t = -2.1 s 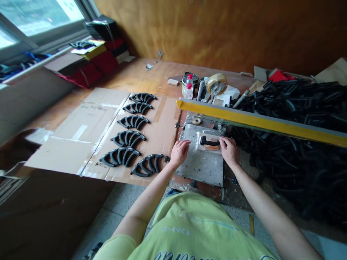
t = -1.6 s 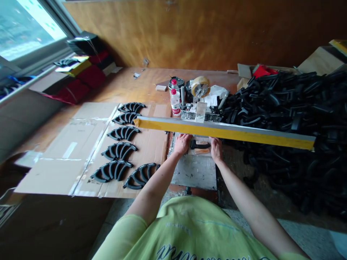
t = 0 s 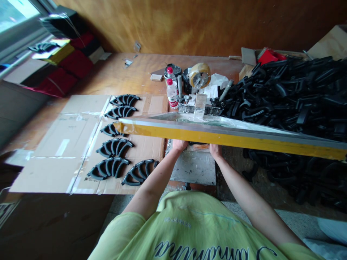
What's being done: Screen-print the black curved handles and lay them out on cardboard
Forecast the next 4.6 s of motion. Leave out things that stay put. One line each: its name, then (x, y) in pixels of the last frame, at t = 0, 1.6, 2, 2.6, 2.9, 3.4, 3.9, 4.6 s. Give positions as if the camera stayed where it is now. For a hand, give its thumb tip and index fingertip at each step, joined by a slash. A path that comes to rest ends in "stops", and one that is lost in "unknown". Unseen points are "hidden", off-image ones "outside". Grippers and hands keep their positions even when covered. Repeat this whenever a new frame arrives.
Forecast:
screen-printing frame with green mesh and yellow edge: (222, 132) (222, 132) (214, 143) (196, 166) (194, 161) (194, 160) (195, 164) (219, 126)
small wooden squeegee: (200, 105) (200, 105) (200, 105) (200, 105) (197, 125) (195, 137) (196, 115) (198, 102)

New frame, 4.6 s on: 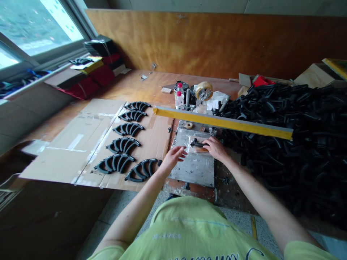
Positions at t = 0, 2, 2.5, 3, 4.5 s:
black curved handle: (198, 144) hidden hidden (184, 166) (180, 170)
small white wiping cloth: hidden (198, 112) hidden hidden (195, 177)

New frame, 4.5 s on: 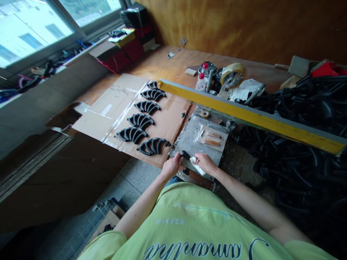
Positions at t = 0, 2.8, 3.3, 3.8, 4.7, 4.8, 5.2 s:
black curved handle: (185, 155) hidden hidden hidden (211, 136) (209, 136) (206, 135)

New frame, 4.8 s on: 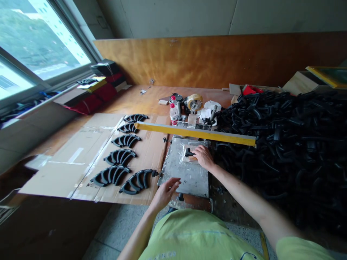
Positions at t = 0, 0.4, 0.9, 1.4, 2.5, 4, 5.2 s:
screen-printing frame with green mesh and yellow edge: (194, 134) (194, 134) (188, 164) (188, 168) (186, 168) (183, 132) (183, 132)
small wooden squeegee: (192, 121) (192, 121) (192, 121) (194, 137) (193, 129) hidden hidden
black curved handle: (191, 153) (189, 153) hidden hidden hidden (140, 187) hidden
left hand: (179, 184)/(181, 181) (153, 138)/(158, 134) (155, 153)/(163, 153) (166, 166)/(167, 161) (161, 161)/(164, 156) (138, 182)/(141, 185) (127, 194)/(124, 198)
right hand: (194, 155)/(191, 153) (186, 157)/(186, 149) (213, 145)/(210, 146) (193, 139)/(194, 138) (192, 132)/(192, 122) (156, 182)/(154, 177) (142, 185)/(141, 180)

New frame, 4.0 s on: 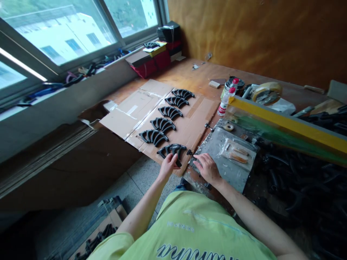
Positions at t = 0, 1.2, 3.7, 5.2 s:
screen-printing frame with green mesh and yellow edge: (290, 130) (290, 130) (290, 130) (251, 159)
bunch of nested black curved handles: (171, 151) (168, 151) (206, 100) (206, 100)
left hand: (178, 155)/(178, 158) (161, 158)/(158, 159) (190, 132)/(189, 131) (215, 124)/(217, 131)
right hand: (194, 162)/(193, 157) (175, 157)/(175, 152) (265, 174)/(258, 170) (271, 157)/(265, 154)

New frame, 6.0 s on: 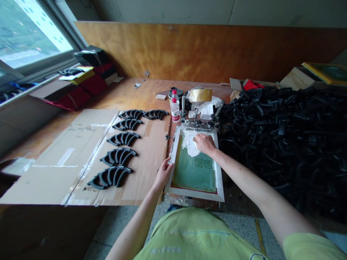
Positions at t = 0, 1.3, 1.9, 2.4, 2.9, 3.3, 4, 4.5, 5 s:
screen-printing frame with green mesh and yellow edge: (195, 164) (215, 132) (215, 132) (215, 132) (207, 153) (196, 164) (211, 143) (195, 164) (194, 163)
small wooden squeegee: (195, 140) (197, 118) (197, 118) (197, 118) (197, 118) (195, 128) (194, 120) (194, 120) (194, 151)
black curved handle: hidden (202, 151) (163, 157) (161, 166) stops
black curved handle: hidden hidden (225, 145) (206, 146) hidden hidden (196, 151) hidden hidden
left hand: (173, 164)/(171, 159) (165, 124)/(171, 123) (162, 157)/(161, 167) (160, 143)/(162, 147) (162, 138)/(171, 138) (174, 162)/(170, 155) (166, 127)/(173, 128) (173, 160)/(172, 153) (173, 161)/(170, 155)
right hand: (198, 142)/(197, 141) (205, 150)/(205, 144) (224, 144)/(223, 141) (212, 148)/(206, 144) unknown

